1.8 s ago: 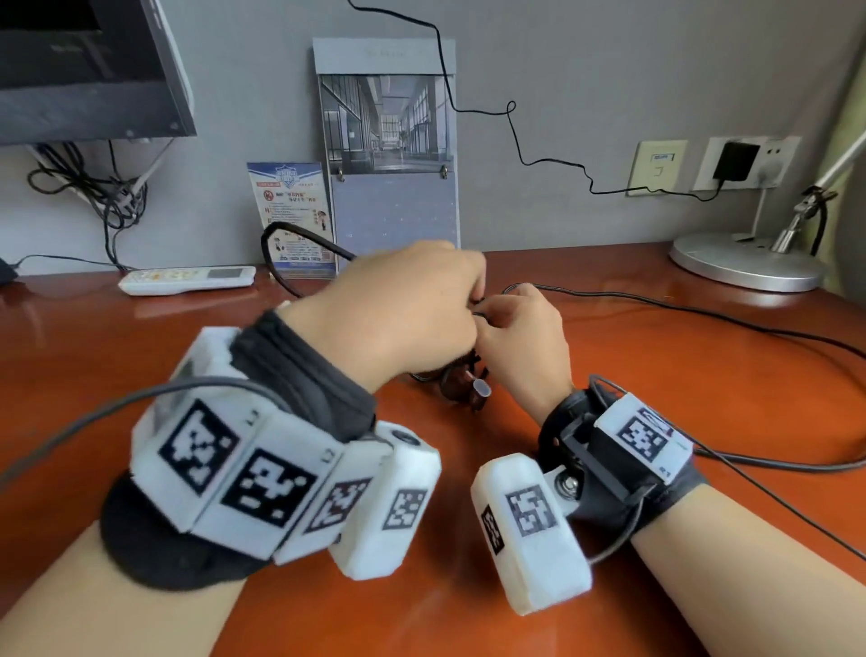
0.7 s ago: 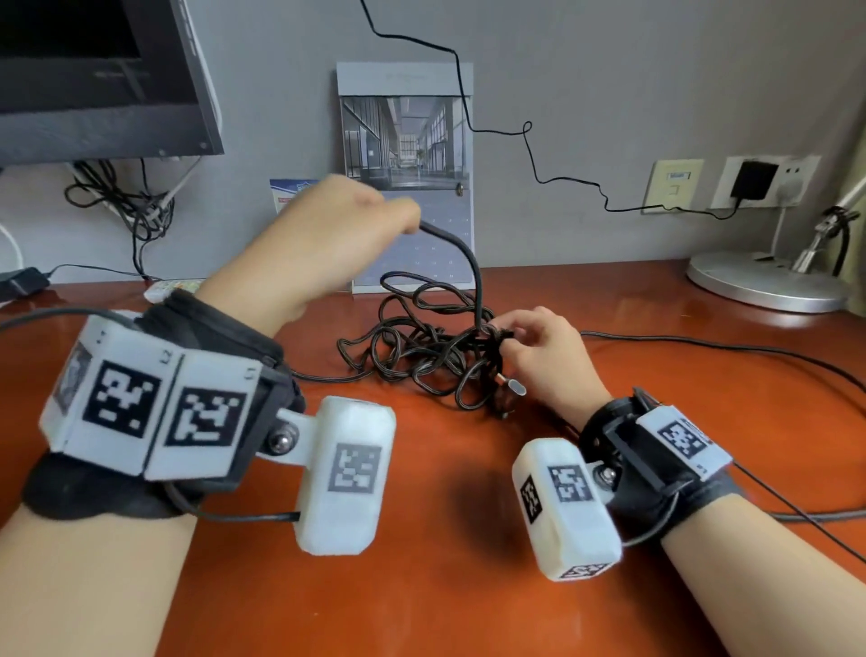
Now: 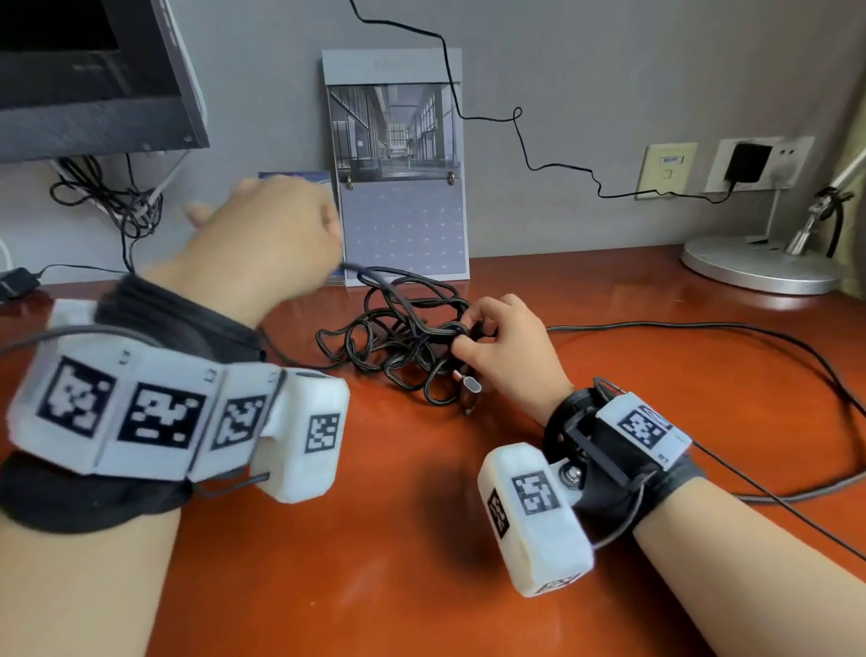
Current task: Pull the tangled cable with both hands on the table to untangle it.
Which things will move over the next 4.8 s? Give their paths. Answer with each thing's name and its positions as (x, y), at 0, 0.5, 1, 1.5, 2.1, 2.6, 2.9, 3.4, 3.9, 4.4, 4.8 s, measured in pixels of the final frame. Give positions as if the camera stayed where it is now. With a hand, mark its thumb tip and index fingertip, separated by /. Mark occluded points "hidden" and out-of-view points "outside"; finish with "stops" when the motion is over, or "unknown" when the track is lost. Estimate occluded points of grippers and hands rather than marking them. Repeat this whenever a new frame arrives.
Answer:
tangled black cable: (403, 333) (454, 358) (450, 325) (472, 334) (464, 326) (460, 338) (456, 343) (455, 331) (456, 321) (445, 334) (467, 333)
left hand: (322, 222)/(337, 244) (426, 325)/(452, 323) (255, 270)/(287, 296) (422, 330)/(447, 332) (337, 318)/(353, 335) (455, 362)/(445, 359) (437, 358)/(431, 359) (357, 263)/(357, 235) (231, 252)/(230, 238) (422, 282)/(427, 247) (456, 343)/(457, 324)
right hand: (451, 338)/(461, 331) (470, 328)/(468, 326) (510, 313)/(503, 310) (498, 314)/(507, 314) (525, 307)/(529, 309) (483, 319)/(489, 323) (475, 320)/(482, 324) (512, 306)/(516, 312) (509, 309)/(514, 314) (489, 313)/(497, 316) (488, 313)/(494, 315)

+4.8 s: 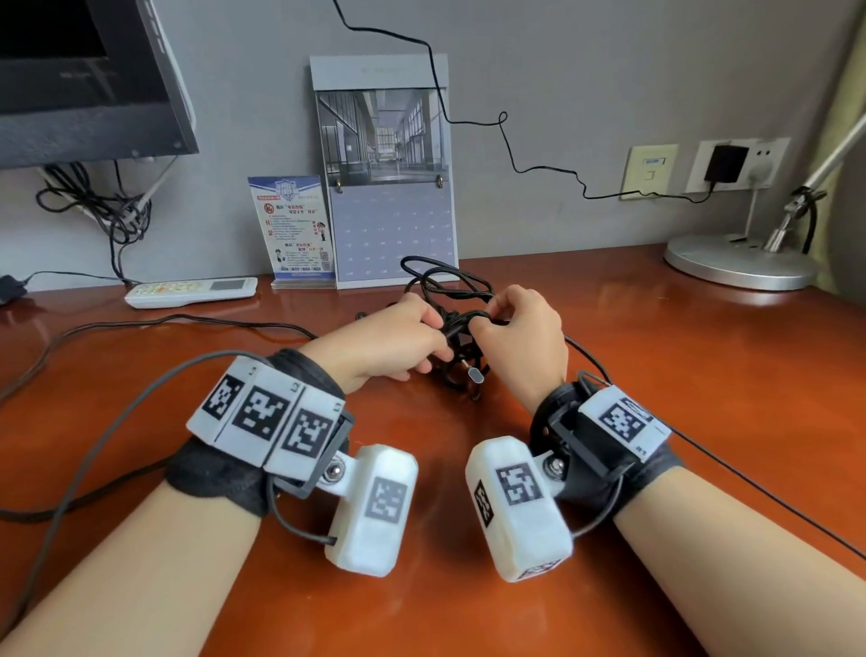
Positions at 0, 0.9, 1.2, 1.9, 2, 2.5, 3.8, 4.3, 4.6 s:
tangled black cable: (457, 332) (440, 325) (440, 325) (437, 326) (432, 325) (442, 326) (456, 322) (462, 325) (450, 321)
left hand: (446, 342)/(447, 324) (296, 233)/(303, 248) (370, 283)/(379, 295) (388, 307)/(406, 324) (371, 299)/(389, 312) (326, 343)/(332, 341) (300, 301)/(322, 310) (413, 359)/(408, 358) (411, 264)/(420, 268)
right hand: (478, 312)/(484, 314) (488, 305)/(496, 309) (488, 312)/(495, 316) (473, 308)/(482, 312) (474, 307)/(483, 313) (497, 315)/(498, 309) (507, 291)/(492, 299) (498, 314)/(481, 321) (487, 335)/(470, 331)

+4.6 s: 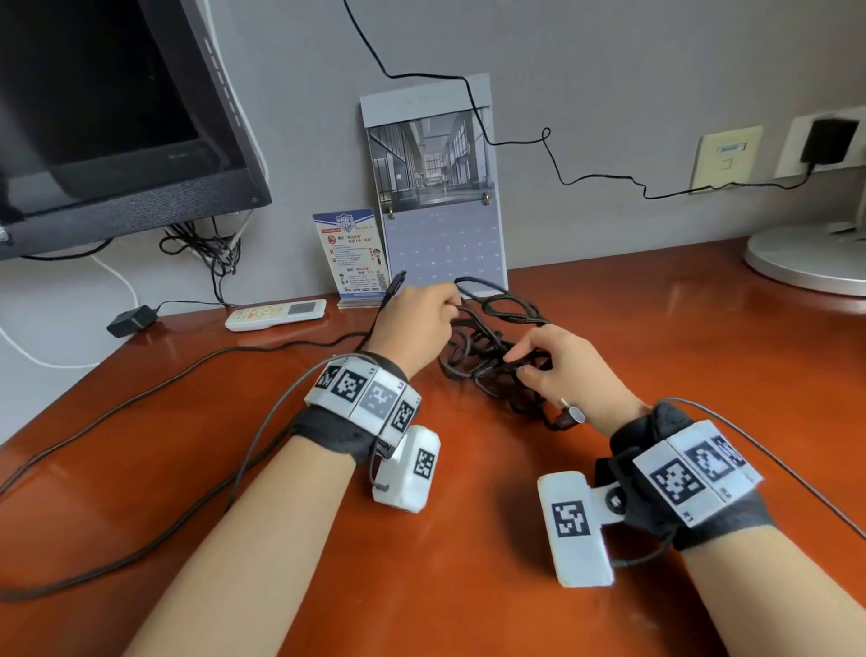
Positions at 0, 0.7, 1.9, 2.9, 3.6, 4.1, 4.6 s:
tangled black cable: (487, 352) (475, 347) (496, 365) (504, 363) (474, 360) (460, 368) (449, 369)
left hand: (449, 299)/(459, 301) (433, 241)/(455, 254) (504, 294)/(502, 308) (520, 374)/(504, 387) (492, 374)/(489, 376) (476, 376)/(464, 382) (468, 381)/(461, 385)
right hand: (522, 366)/(505, 363) (541, 328)/(527, 313) (532, 321)/(536, 332) (541, 345)/(534, 364) (539, 366)/(515, 379) (538, 333)/(548, 370) (562, 333)/(562, 353)

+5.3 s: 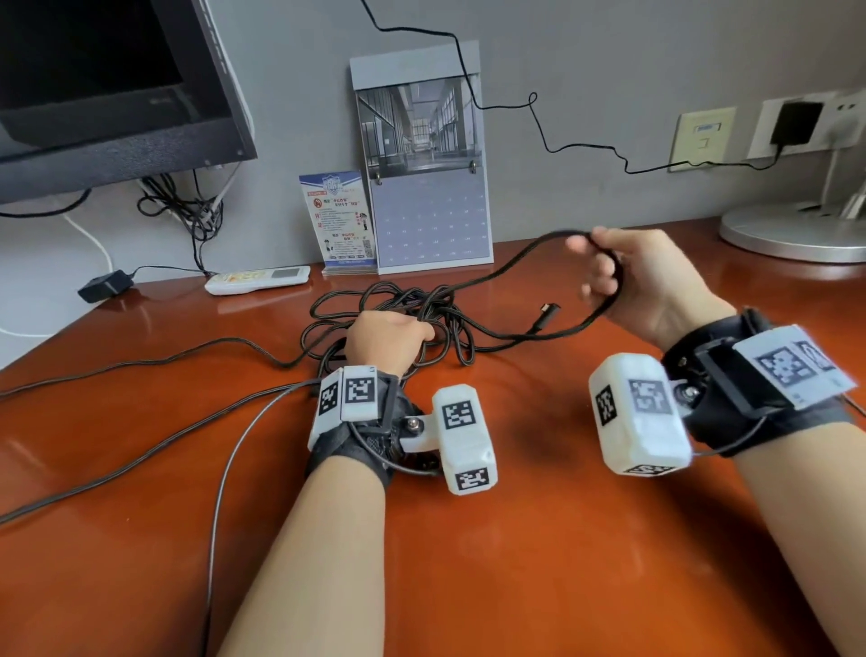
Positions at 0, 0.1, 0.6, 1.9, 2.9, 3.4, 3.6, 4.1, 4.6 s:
tangled black cable: (422, 312) (422, 310) (398, 312) (389, 315) (375, 315) (373, 314) (372, 314) stops
left hand: (431, 323)/(429, 323) (430, 323)/(426, 328) (405, 324)/(400, 333) (411, 319)/(410, 333) (390, 330)/(385, 350) (390, 324)/(387, 327) (393, 323)/(383, 321) (385, 331)/(372, 358) (385, 327)/(383, 333)
right hand: (587, 230)/(569, 245) (632, 225)/(634, 226) (648, 280)/(638, 273) (432, 360)/(470, 370) (672, 318)/(659, 319) (440, 321)/(449, 323) (422, 327)/(438, 332) (526, 355)/(525, 333) (456, 339)/(468, 344)

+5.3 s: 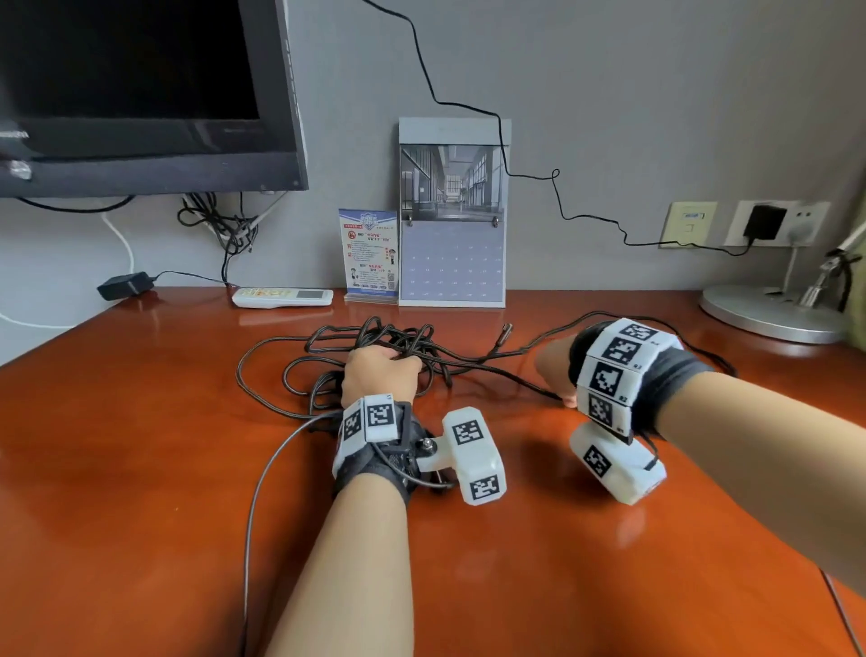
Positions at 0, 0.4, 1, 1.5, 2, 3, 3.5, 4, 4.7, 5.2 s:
tangled black cable: (395, 344) (391, 343) (392, 344) (394, 345) (405, 343) (404, 343) (404, 348) (396, 346) (404, 305) (424, 301)
left hand: (414, 357)/(402, 348) (412, 356)/(399, 346) (417, 356)/(406, 350) (415, 357)/(413, 366) (419, 360)/(407, 345) (425, 355)/(415, 345) (419, 359)/(406, 349) (411, 356)/(399, 345) (426, 330)/(416, 303) (432, 336)/(420, 308)
right hand: (545, 370)/(540, 360) (577, 383)/(574, 369) (471, 373)/(468, 370) (545, 386)/(541, 381) (579, 372)/(577, 363) (488, 343)/(490, 346) (578, 364)/(578, 366) (655, 353)/(656, 352) (486, 333)/(475, 335) (511, 312)/(499, 311)

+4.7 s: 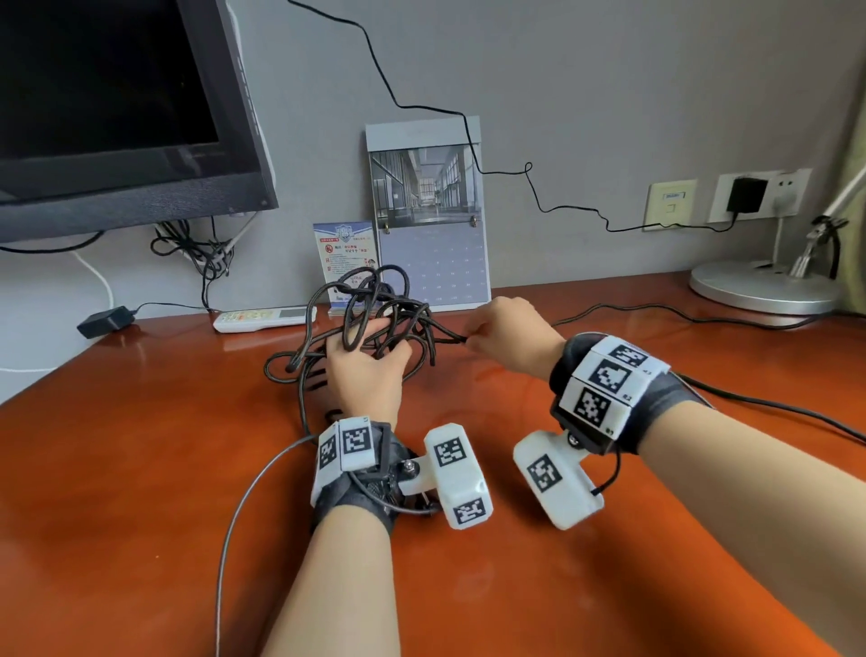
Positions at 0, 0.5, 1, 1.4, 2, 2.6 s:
tangled black cable: (382, 318) (402, 312) (464, 364) (470, 371) (441, 355) (440, 359)
left hand: (406, 342)/(393, 315) (414, 347)/(399, 319) (469, 374)/(454, 346) (468, 384)/(463, 354) (452, 370)/(434, 349) (441, 371)/(429, 353)
right hand: (469, 338)/(458, 342) (492, 315)/(480, 314) (530, 338)/(524, 340) (516, 321)/(506, 328) (457, 371)/(466, 374) (501, 370)/(479, 385)

